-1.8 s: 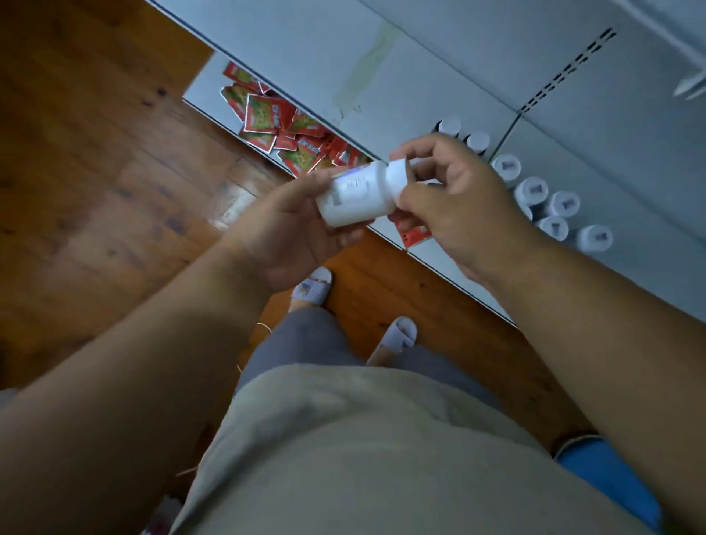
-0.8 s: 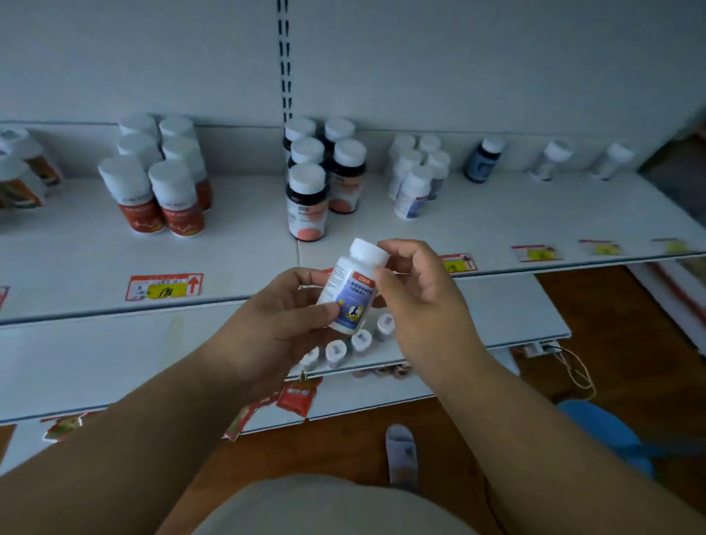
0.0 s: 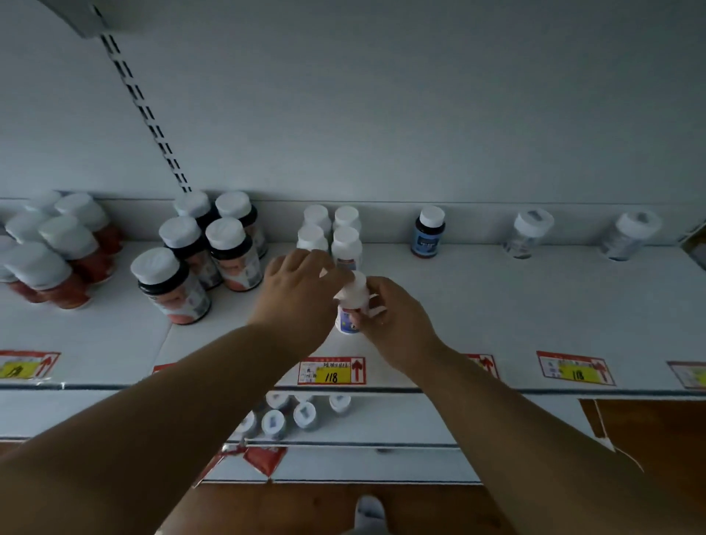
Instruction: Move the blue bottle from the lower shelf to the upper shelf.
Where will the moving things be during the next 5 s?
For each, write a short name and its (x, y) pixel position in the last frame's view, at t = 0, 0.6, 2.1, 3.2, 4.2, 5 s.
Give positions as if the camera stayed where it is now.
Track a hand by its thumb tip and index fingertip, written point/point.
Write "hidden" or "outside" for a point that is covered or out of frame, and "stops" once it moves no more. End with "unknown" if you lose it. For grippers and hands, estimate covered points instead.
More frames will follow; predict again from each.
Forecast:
white bottle with purple-blue label: (351, 303) (348, 279) stops
dark bottle with blue label: (186, 398) (186, 398) (186, 398) (35, 503) (382, 361) (463, 280)
left hand: (330, 306)/(346, 274) (317, 295)/(337, 254) (165, 445)/(170, 422) outside/(26, 497) (342, 380)/(363, 375) (459, 275)/(473, 257)
right hand: (348, 312)/(357, 285) (354, 304)/(371, 277) (187, 417)/(195, 399) (31, 469)/(60, 491) (364, 381)/(389, 350) (461, 291)/(469, 264)

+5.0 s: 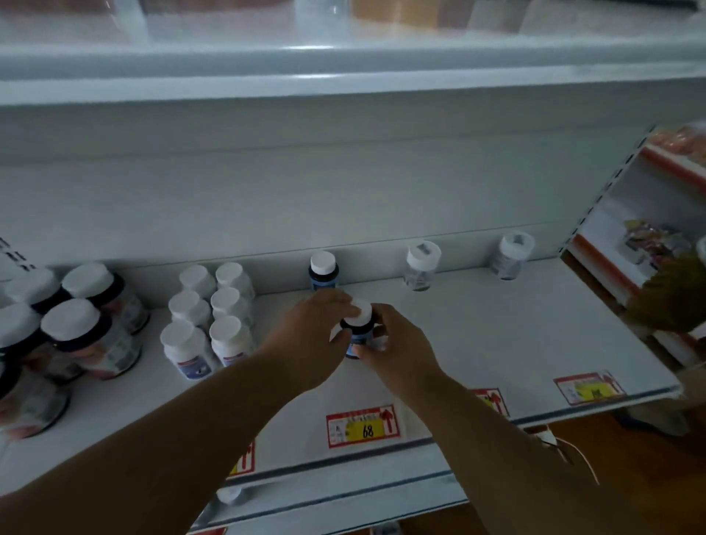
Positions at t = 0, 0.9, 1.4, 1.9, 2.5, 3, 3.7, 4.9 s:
dark bottle with blue label: (356, 328) (354, 280) stops
dark bottle with blue label: (135, 479) (135, 479) (135, 479) (135, 479) (129, 479) (102, 489) outside (340, 355)
left hand: (344, 328)/(359, 306) (357, 308)/(353, 268) (128, 521)/(145, 473) outside outside outside outside (340, 372)/(322, 342)
right hand: (354, 341)/(360, 310) (367, 311)/(379, 289) (150, 503)/(167, 458) outside (119, 490)/(124, 469) (98, 493)/(99, 470) outside (345, 362)/(350, 346)

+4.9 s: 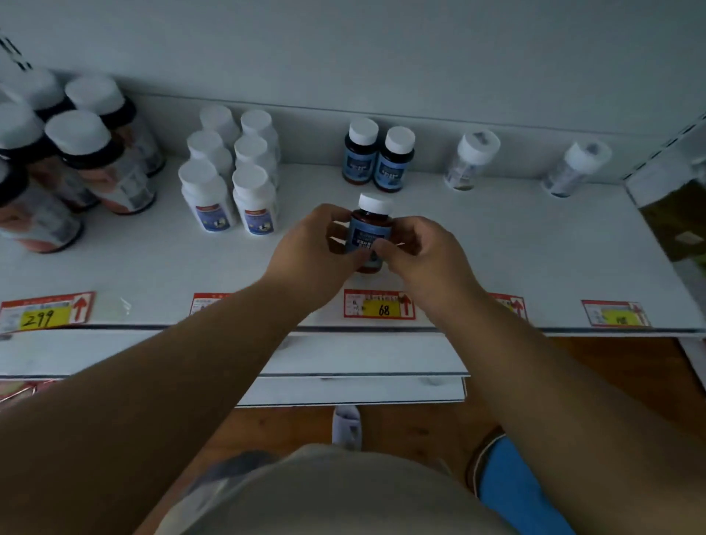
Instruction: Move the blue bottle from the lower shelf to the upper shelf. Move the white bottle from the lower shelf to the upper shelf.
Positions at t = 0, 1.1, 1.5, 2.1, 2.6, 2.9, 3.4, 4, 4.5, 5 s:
dark bottle with blue label: (370, 232) (360, 180) stops
white jar with gold label: (113, 373) (113, 373) (113, 373) (113, 373) (125, 367) (82, 395) outside outside (356, 405) (488, 276)
left hand: (368, 247)/(352, 214) (286, 267)/(292, 240) (28, 414)/(24, 377) (98, 428)/(95, 411) (110, 408)/(104, 392) (78, 413)/(74, 400) outside outside outside/(307, 401) (505, 325)/(466, 275)
right hand: (375, 238)/(382, 225) (319, 233)/(336, 211) (38, 386)/(52, 348) (113, 412)/(117, 392) (130, 370)/(118, 353) (72, 391)/(89, 372) outside/(2, 513) outside (428, 423)/(399, 362) (497, 287)/(497, 257)

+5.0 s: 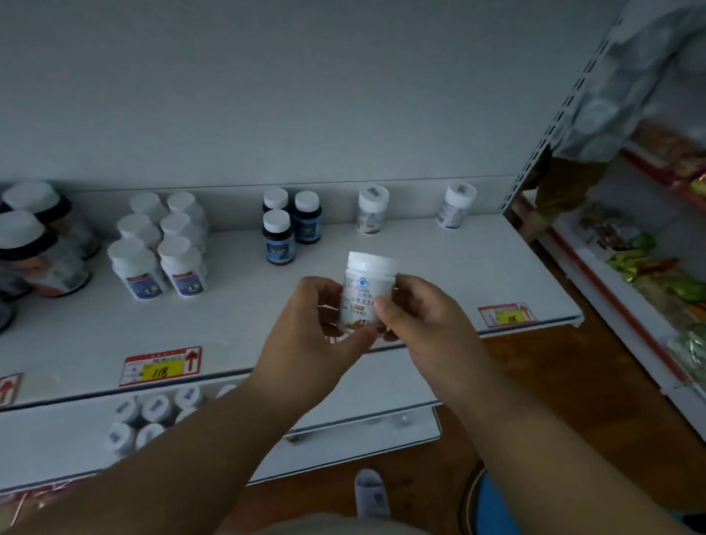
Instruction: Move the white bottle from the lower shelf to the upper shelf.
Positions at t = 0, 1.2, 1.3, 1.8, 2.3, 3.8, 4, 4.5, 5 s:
white jar with gold label: (366, 293) (397, 210) stops
white jar with gold label: hidden hidden hidden hidden hidden (58, 475) outside outside (227, 388)
left hand: (381, 328)/(348, 295) (384, 242)/(392, 224) (381, 241)/(386, 225) (310, 302)/(328, 274) (94, 457)/(112, 409) (84, 496)/(73, 464) outside/(21, 529) outside/(79, 514) (220, 364)/(262, 354)
right hand: (372, 299)/(372, 278) (396, 224)/(409, 220) (398, 231)/(413, 221) (341, 293)/(365, 265) (126, 438)/(144, 395) (78, 458)/(87, 436) (36, 507)/(46, 489) (34, 499)/(44, 511) (296, 340)/(302, 316)

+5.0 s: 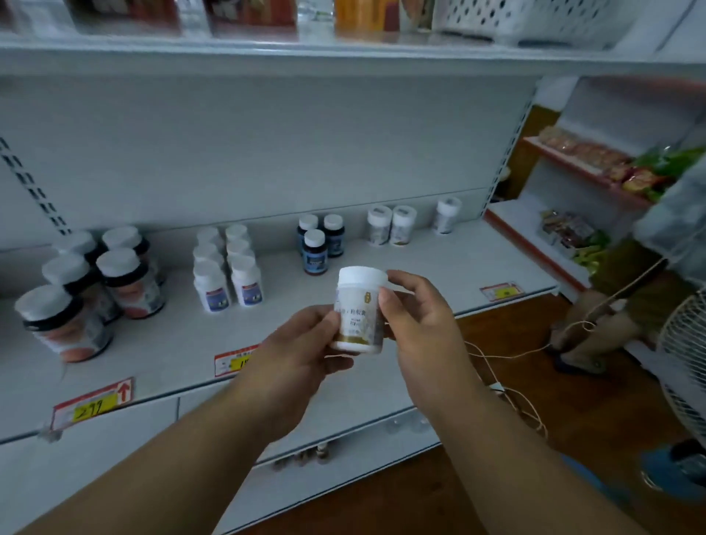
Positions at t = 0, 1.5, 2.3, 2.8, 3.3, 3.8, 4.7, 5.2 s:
white jar with gold label: (360, 310) (390, 240) stops
white jar with gray label: hidden hidden hidden (188, 464) (198, 460) (167, 498) (184, 449) (308, 332)
left hand: (334, 313)/(350, 313) (383, 250)/(373, 241) (259, 369)/(261, 345) (200, 485)/(196, 466) (181, 493)/(173, 475) (143, 503)/(167, 501) (196, 504)/(152, 465) (279, 384)/(289, 354)
right hand: (383, 290)/(382, 277) (400, 250)/(406, 242) (271, 356)/(278, 330) (212, 480)/(217, 454) (192, 472)/(198, 447) (173, 485)/(178, 476) (185, 447)/(205, 404) (328, 320)/(317, 306)

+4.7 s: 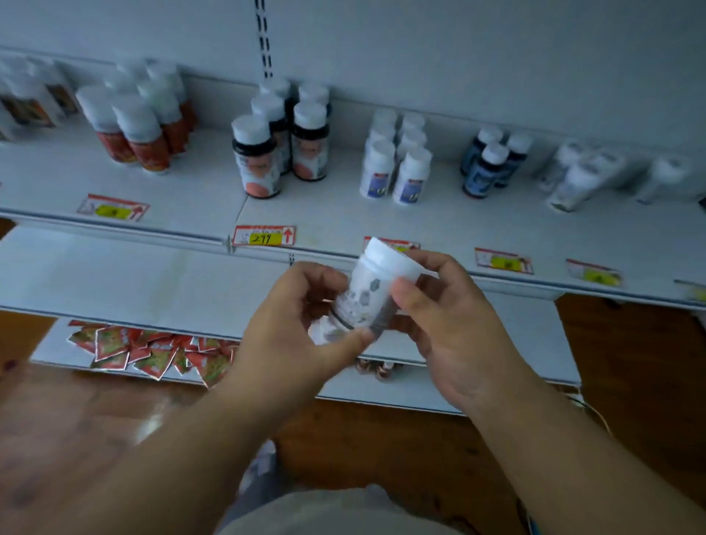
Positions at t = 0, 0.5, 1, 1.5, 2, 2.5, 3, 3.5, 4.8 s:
white jar with gray label: (375, 289) (565, 217) (598, 233) (683, 235) (667, 219) (620, 191) (614, 196) (614, 196) hidden
left hand: (372, 340)/(348, 290) (508, 260)/(510, 240) (553, 260)/(548, 244) (648, 253)/(645, 241) (665, 232)/(641, 220) (612, 217)/(607, 198) (581, 231)/(587, 214) (420, 284)/(435, 266) (268, 334)/(269, 322)
right hand: (385, 285)/(392, 260) (623, 204)/(578, 194) (633, 237)/(628, 219) outside/(696, 229) (656, 230)/(661, 216) (609, 203)/(620, 195) (614, 229)/(634, 216) (451, 270)/(467, 252) (274, 304)/(271, 290)

